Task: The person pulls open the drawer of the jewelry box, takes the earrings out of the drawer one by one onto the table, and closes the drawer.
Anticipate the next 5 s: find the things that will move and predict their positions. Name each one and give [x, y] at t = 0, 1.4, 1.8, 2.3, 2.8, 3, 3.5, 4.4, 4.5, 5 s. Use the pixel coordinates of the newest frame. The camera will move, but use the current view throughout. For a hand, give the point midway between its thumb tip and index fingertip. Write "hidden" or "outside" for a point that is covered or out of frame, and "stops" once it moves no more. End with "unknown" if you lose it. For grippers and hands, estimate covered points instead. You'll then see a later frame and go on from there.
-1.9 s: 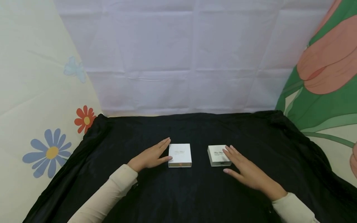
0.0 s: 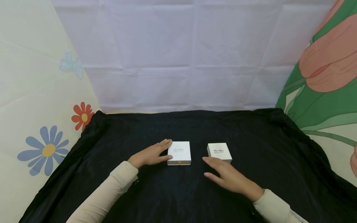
right hand: [205, 168] [187, 171] [183, 171] [182, 169] [178, 168] stops

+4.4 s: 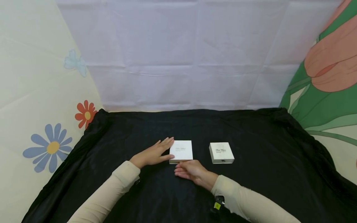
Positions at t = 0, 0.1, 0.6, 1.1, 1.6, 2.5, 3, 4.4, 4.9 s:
jewelry box drawer with black lining and pull tab: [181, 162] [181, 162] [181, 161] [181, 162] [181, 162] [181, 165] [181, 166] [181, 168] [181, 170]
right hand: [178, 167] [178, 167] [179, 168] [179, 170] [178, 172] [179, 177] [179, 179] [179, 186] [179, 188]

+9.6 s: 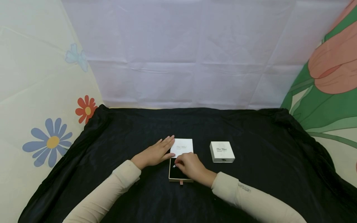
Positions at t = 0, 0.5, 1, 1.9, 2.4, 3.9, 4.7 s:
small silver earring: [174, 166] [174, 166] [174, 166] [174, 167] [174, 167] [179, 138] [179, 128]
right hand: [176, 166] [176, 167] [176, 168] [177, 168] [177, 168] [182, 139] [182, 127]

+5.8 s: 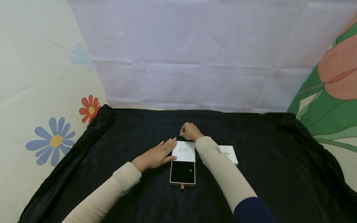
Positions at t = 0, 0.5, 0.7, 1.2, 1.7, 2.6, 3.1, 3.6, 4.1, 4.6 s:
right hand: [182, 136] [183, 136] [183, 136] [183, 136] [184, 136] [184, 136] [184, 136] [185, 135] [187, 142] [194, 161]

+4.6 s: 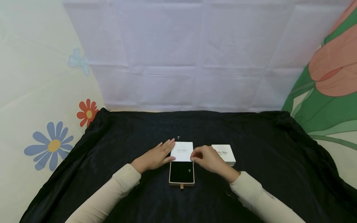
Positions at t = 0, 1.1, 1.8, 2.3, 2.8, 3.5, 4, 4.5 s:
right hand: [192, 160] [191, 170] [193, 173] [193, 174] [196, 173] [193, 173] [191, 171] [190, 168]

